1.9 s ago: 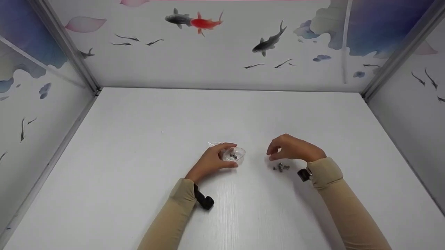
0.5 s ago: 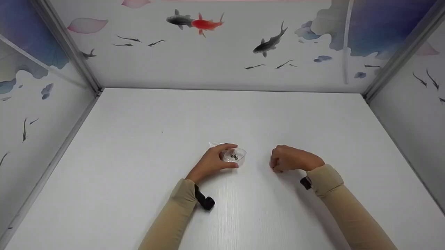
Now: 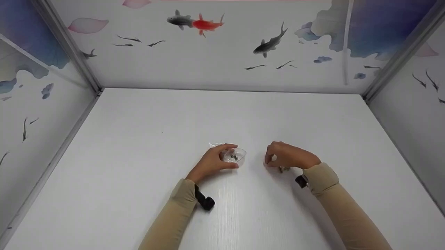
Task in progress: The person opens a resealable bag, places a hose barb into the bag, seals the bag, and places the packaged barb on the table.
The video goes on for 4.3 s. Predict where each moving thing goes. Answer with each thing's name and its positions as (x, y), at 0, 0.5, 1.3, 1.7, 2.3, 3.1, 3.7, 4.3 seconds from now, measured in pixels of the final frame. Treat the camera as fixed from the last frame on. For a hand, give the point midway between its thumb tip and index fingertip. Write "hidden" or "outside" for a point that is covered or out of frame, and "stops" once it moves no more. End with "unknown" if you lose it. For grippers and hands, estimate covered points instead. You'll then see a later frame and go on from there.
small metal nut: (265, 165) (254, 155) (240, 152) hidden hidden hidden hidden hidden
right hand: (271, 166) (259, 158) (244, 155) (244, 154) (253, 156) (277, 162) (283, 165) (282, 166)

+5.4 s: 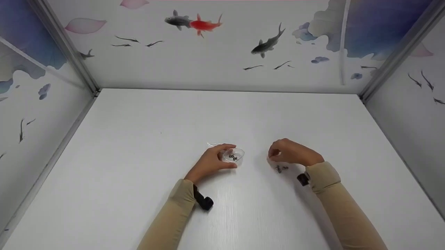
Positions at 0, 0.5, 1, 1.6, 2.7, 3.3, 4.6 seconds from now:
small metal nut: (270, 158) (261, 155) (249, 152) (240, 150) hidden hidden hidden
right hand: (273, 160) (266, 158) (252, 154) (244, 152) (264, 158) (277, 164) (278, 168)

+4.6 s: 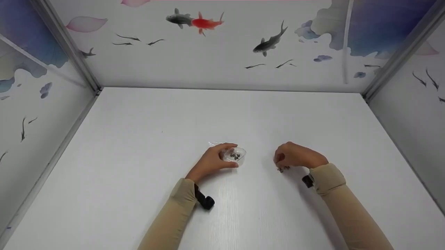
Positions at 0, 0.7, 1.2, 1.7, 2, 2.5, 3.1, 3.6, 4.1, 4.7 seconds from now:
small metal nut: (277, 167) (274, 163) (266, 157) (255, 153) (251, 151) (244, 149) hidden hidden hidden hidden
right hand: (280, 167) (277, 164) (270, 160) (259, 154) (254, 152) (247, 151) (245, 150) (253, 153) (268, 159) (279, 169)

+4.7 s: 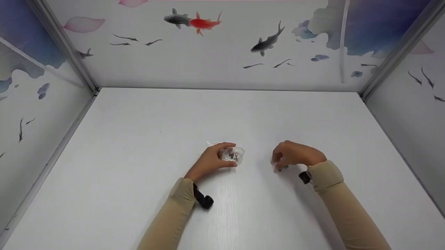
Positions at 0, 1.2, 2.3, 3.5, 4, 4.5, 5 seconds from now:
small metal nut: (278, 169) (275, 166) (258, 154) (241, 149) hidden hidden hidden
right hand: (278, 168) (280, 167) (262, 156) (244, 151) (246, 152) (258, 154) (272, 161)

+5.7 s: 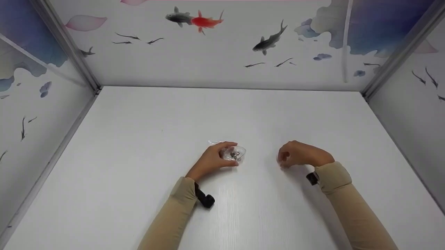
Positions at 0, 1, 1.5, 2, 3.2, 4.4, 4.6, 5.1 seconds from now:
small metal nut: hidden (279, 164) (274, 161) (266, 157) (247, 151) hidden hidden hidden
right hand: (284, 167) (283, 165) (279, 163) (271, 158) (250, 153) (250, 151) (253, 152) (264, 155)

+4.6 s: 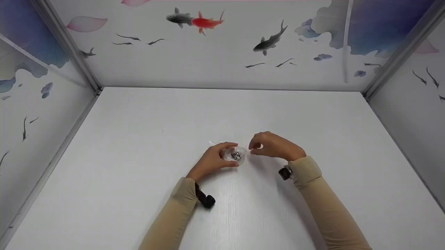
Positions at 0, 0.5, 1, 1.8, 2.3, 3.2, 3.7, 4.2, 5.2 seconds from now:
small metal nut: (286, 166) (286, 166) (286, 166) (285, 166) (284, 166) (281, 162) (275, 158) (266, 151) (245, 147)
right hand: (253, 153) (265, 156) (278, 159) (287, 166) (288, 166) (285, 163) (280, 160) (269, 153) (248, 149)

